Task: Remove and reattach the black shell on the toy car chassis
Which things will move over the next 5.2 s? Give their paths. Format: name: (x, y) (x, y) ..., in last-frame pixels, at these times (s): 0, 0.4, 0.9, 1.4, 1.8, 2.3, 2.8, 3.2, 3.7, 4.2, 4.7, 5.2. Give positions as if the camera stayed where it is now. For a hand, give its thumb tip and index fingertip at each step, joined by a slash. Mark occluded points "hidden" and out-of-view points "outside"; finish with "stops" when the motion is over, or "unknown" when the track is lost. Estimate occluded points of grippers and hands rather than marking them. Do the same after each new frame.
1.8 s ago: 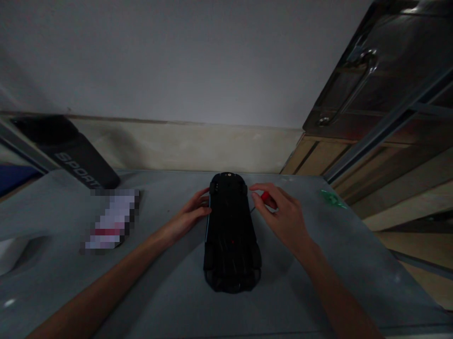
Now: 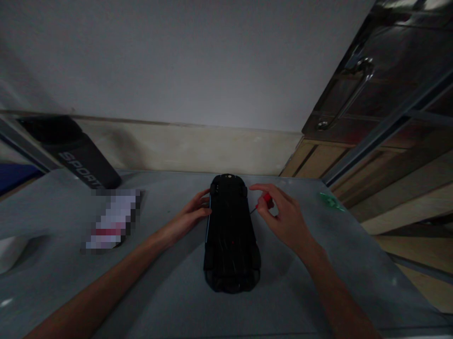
red-handled screwdriver: (266, 200) (267, 200) (267, 200) (260, 203) (221, 197) (211, 199) (211, 199) (213, 201) (213, 201) (213, 201) (213, 200) hidden
right hand: (258, 198)/(246, 193) (259, 195)/(247, 192) (257, 196)/(248, 191) (258, 191)/(253, 194) (209, 197)/(213, 203) (202, 198)/(209, 202) (206, 202)/(203, 204) (204, 205)/(204, 205) (203, 202)/(205, 204) (207, 196)/(204, 195) (206, 201)/(203, 200) (206, 195)/(204, 193)

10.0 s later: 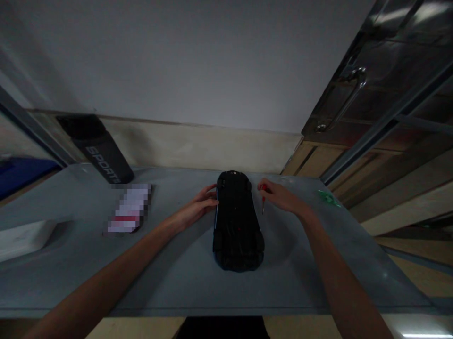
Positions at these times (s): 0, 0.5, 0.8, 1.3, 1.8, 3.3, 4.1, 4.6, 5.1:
red-handled screwdriver: (262, 191) (261, 202) stops
right hand: (262, 191)/(259, 192) (255, 194)/(252, 195) (254, 193)/(252, 194) (254, 192)/(251, 193) (254, 193)/(251, 193) (256, 182)/(252, 184) (236, 170)/(231, 175) unknown

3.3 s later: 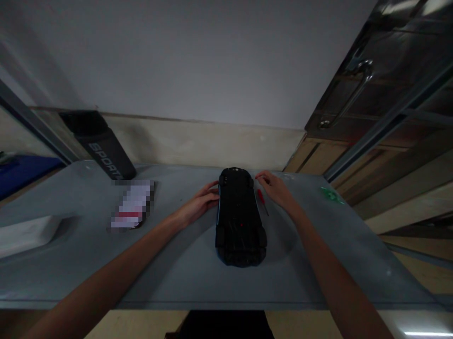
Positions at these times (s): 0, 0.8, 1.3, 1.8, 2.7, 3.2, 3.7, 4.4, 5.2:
black toy car chassis: (239, 217) (240, 216) (240, 214) (240, 213) (240, 220) (242, 220) (278, 215) (282, 212) (284, 214)
blue toy car body shell: hidden hidden hidden hidden hidden (221, 252) (234, 217) (238, 217) (239, 218)
right hand: (258, 178)/(253, 180) (238, 166)/(233, 171) unknown

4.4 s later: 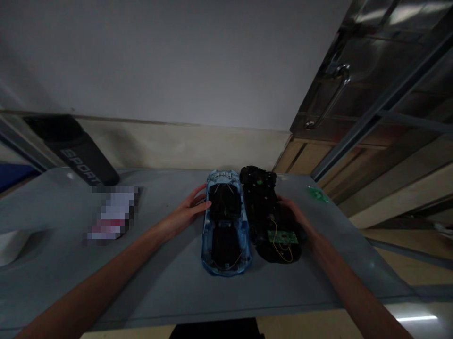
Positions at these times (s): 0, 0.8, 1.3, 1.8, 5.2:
black toy car chassis: (269, 215) (271, 216) (273, 217) (275, 220) (282, 214)
blue toy car body shell: (226, 222) (226, 223) (226, 223) (226, 222) (235, 201)
left hand: (210, 202)/(211, 185) (213, 202)/(211, 184) (213, 202)/(211, 184) (213, 203)/(210, 182) (202, 208)/(239, 189)

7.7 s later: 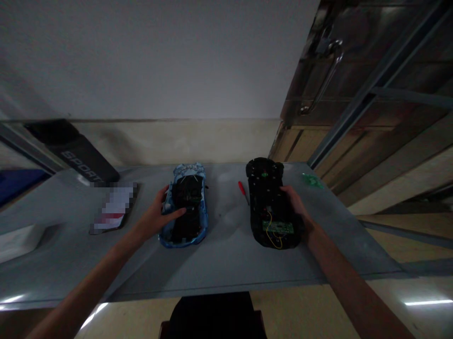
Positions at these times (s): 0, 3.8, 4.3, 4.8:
left hand: (184, 207)/(173, 185) (172, 207)/(167, 211) (172, 214)/(175, 211) (189, 227)/(190, 233)
right hand: (273, 187)/(261, 189) (272, 190)/(264, 193) (272, 190)/(271, 194) (272, 191)/(266, 191)

